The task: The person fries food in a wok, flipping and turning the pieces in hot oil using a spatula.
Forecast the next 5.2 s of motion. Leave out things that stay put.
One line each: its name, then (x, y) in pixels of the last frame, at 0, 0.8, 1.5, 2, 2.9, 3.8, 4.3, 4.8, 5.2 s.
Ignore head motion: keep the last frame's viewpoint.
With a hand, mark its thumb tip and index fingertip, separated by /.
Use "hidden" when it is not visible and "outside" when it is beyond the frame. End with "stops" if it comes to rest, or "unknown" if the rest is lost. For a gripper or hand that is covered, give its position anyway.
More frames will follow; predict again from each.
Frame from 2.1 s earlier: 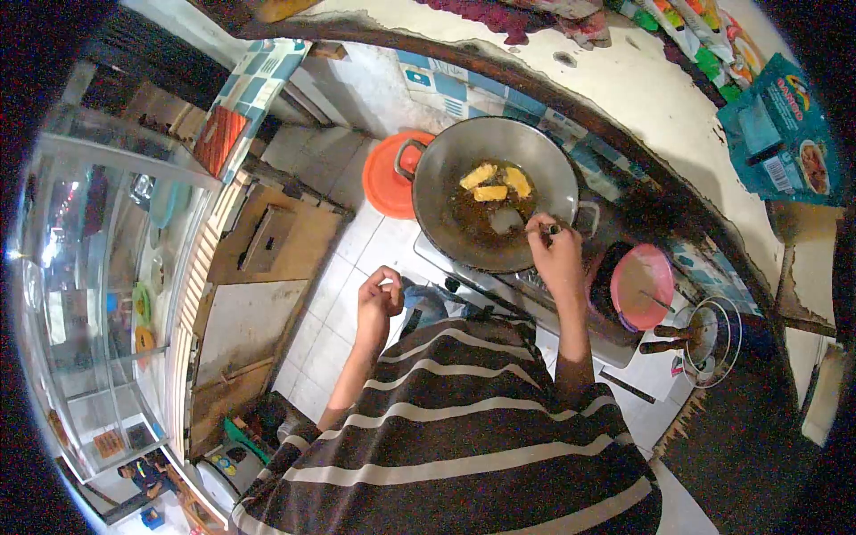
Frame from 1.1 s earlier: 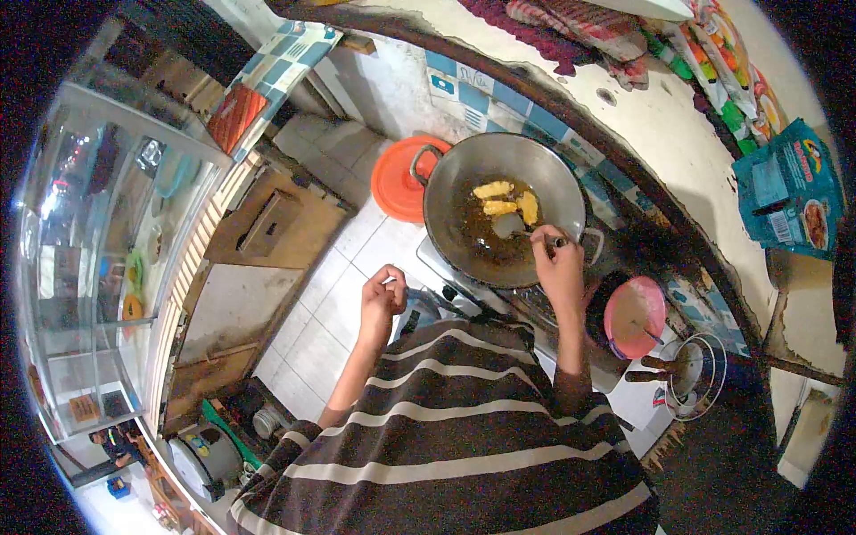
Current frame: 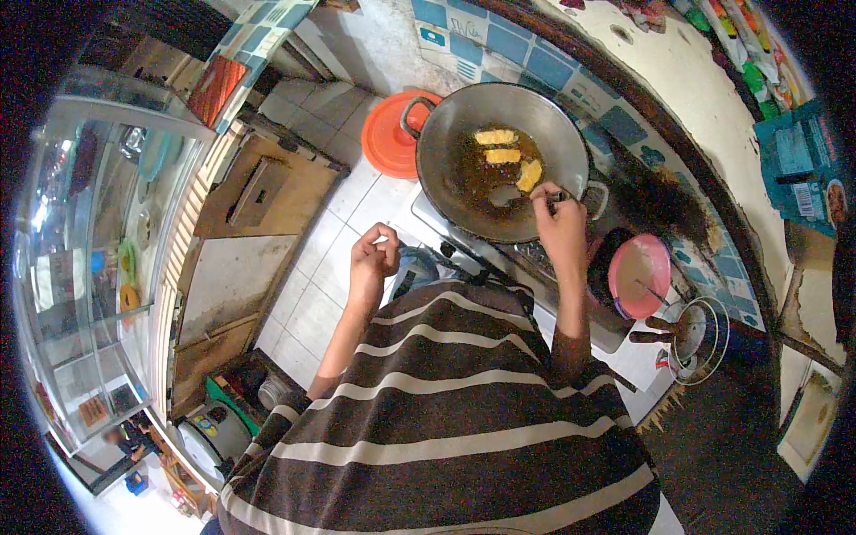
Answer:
metal spatula: (523, 195) (550, 161) (536, 176) (528, 187) (519, 184) (521, 167) (521, 172) (514, 164) (511, 160)
golden battered fritter: (495, 136) (495, 136) (503, 139) (514, 141) (514, 141) (525, 159) stops
golden battered fritter: (503, 156) (503, 156) (481, 163) (475, 147) (475, 147) (475, 147) (475, 147) (470, 133) (470, 147)
golden battered fritter: (530, 175) (530, 175) (519, 186) (516, 189) (507, 180) (493, 156) (487, 155) (480, 174) (480, 174)
right hand: (540, 193)/(540, 196) (567, 190)/(564, 183) (551, 195)/(550, 192) (540, 193)/(540, 195) (532, 195)/(532, 199) (527, 187)/(528, 191) (524, 188)/(524, 187) (527, 180)/(526, 183) (521, 182)/(521, 178)

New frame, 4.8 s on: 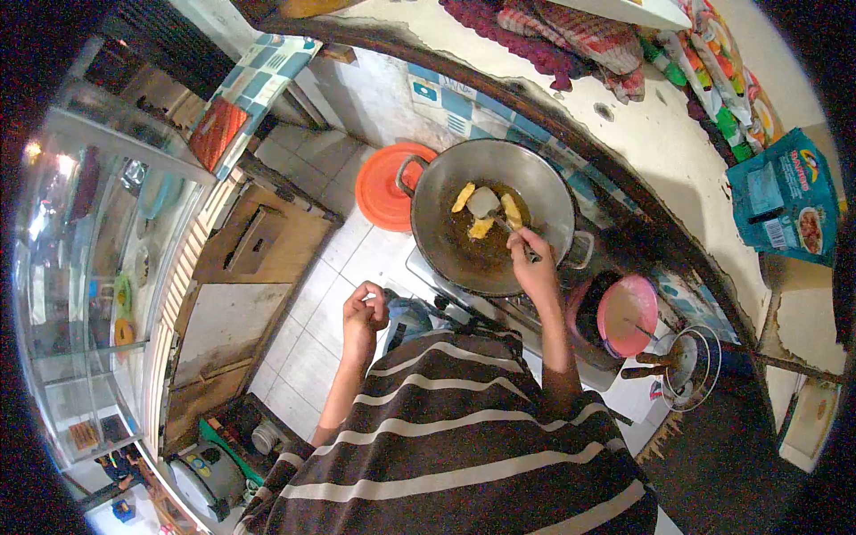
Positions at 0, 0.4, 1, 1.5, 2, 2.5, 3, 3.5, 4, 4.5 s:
right hand: (516, 237)/(515, 240) (510, 239)/(510, 235) (512, 246)/(513, 242) (503, 243)/(504, 238) (523, 247)/(522, 250) (516, 245)/(515, 244) (520, 247)/(523, 240) (517, 245)/(519, 244) (529, 243)/(528, 251) (521, 244)/(516, 251)

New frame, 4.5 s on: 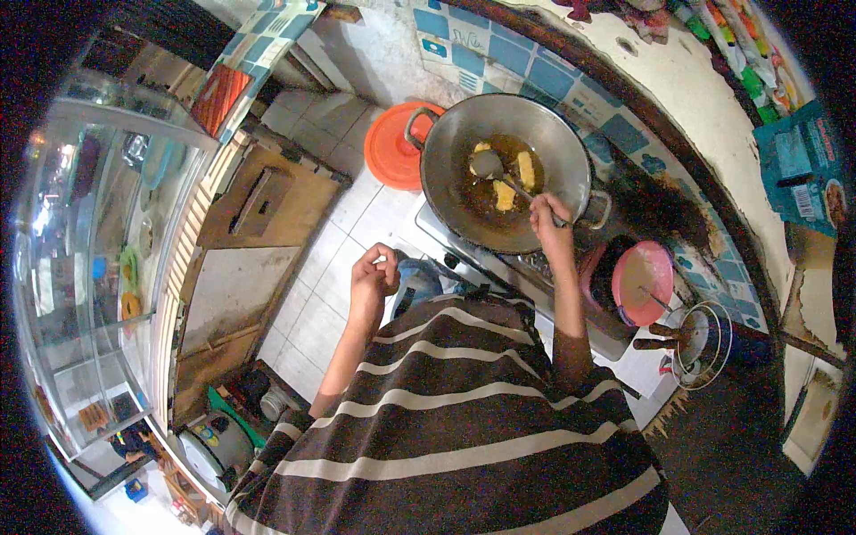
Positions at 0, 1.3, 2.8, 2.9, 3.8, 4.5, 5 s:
metal spatula: (515, 186) (517, 211) (524, 213) (519, 214) (497, 207) (495, 213) (493, 221)
golden battered fritter: (479, 155) (473, 180) (479, 183) (479, 183) (479, 183) (478, 169) (481, 175)
golden battered fritter: (504, 195) (504, 195) (484, 185) (469, 184) (434, 183) (458, 168) (458, 168)
left hand: (389, 278)/(393, 263) (394, 275)/(398, 261) (381, 283)/(388, 274) (368, 270)/(375, 267) (353, 269)/(358, 257) (395, 267)/(401, 252) (374, 250)/(380, 237)
right hand: (536, 199)/(530, 207) (545, 223)/(539, 235) (526, 253)/(527, 248) (521, 254)/(521, 250) (504, 251)/(506, 249) (527, 230)/(518, 238) (523, 243)/(514, 248)

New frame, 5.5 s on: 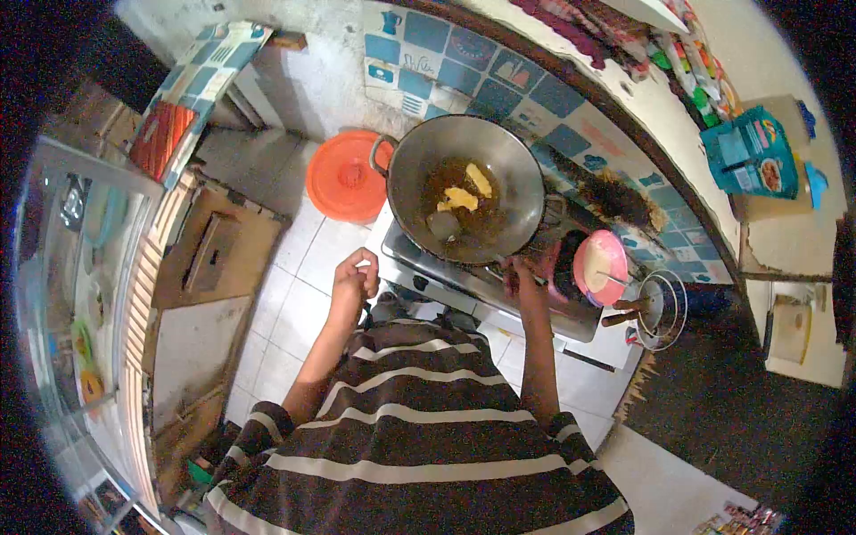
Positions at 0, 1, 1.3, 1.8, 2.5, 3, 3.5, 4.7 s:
metal spatula: (475, 245) (510, 229) (494, 226) (487, 226) (507, 233) (498, 231) (488, 206) (481, 187)
left hand: (368, 268)/(375, 268) (370, 283)/(378, 268) (358, 282)/(365, 269) (334, 287)/(337, 271) (346, 276)/(351, 261) (344, 277)/(348, 261) (340, 273)/(346, 257) (335, 247)/(341, 251)
right hand: (515, 257)/(506, 265) (513, 257)/(520, 249) (501, 242)/(505, 242) (498, 231)/(504, 229) (518, 242)/(523, 240) (519, 230)/(521, 234) (513, 203)/(504, 213) (510, 184)/(503, 194)

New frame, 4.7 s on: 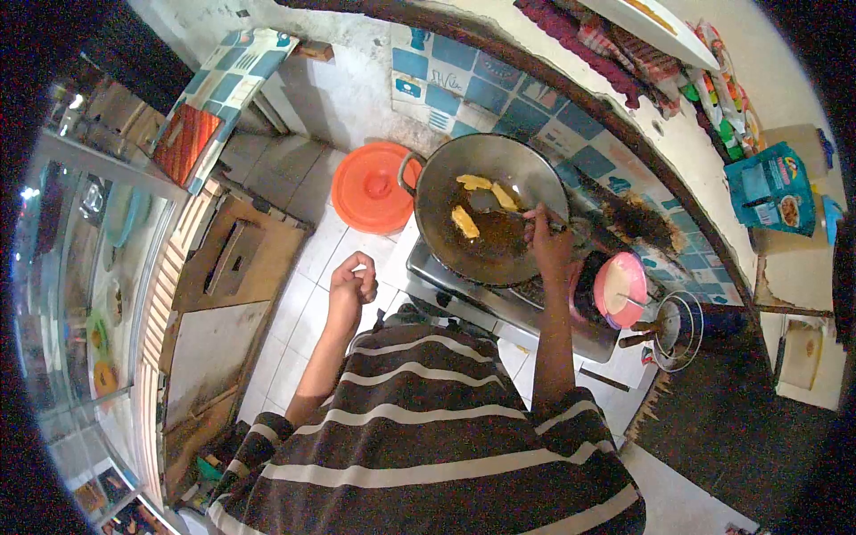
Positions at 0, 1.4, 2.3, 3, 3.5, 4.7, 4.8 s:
metal spatula: (508, 210) (543, 229) (529, 231) (522, 228) (513, 216) (511, 239) (511, 240)
golden battered fritter: (504, 197) (504, 207) (486, 208) (472, 208) (472, 208) (471, 224) (471, 224)
golden battered fritter: (473, 182) (473, 182) (473, 182) (489, 189) (481, 188) (499, 203) (499, 203)
left hand: (363, 267)/(370, 272) (377, 286)/(382, 271) stops
right hand: (537, 208)/(529, 218) (561, 253)/(558, 249) (547, 258)/(547, 256) (529, 258)/(533, 249) (517, 242)/(515, 239) (531, 274)/(531, 275) (531, 279)/(529, 279)

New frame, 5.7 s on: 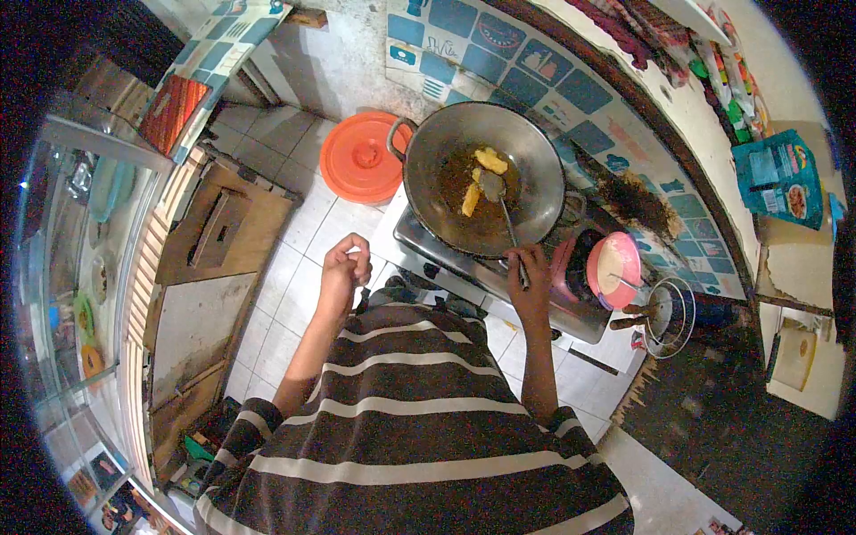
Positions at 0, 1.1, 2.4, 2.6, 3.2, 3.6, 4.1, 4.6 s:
metal spatula: (507, 218) (504, 216) (529, 222) (525, 225) (523, 217) (518, 214) (523, 222) (530, 211)
right hand: (513, 258)/(511, 255) (516, 259)/(514, 257) (536, 243)/(540, 239) (531, 235)/(538, 230) (535, 217)/(542, 216) (534, 222)/(537, 222) (532, 224)/(534, 224) (538, 217)/(544, 216)

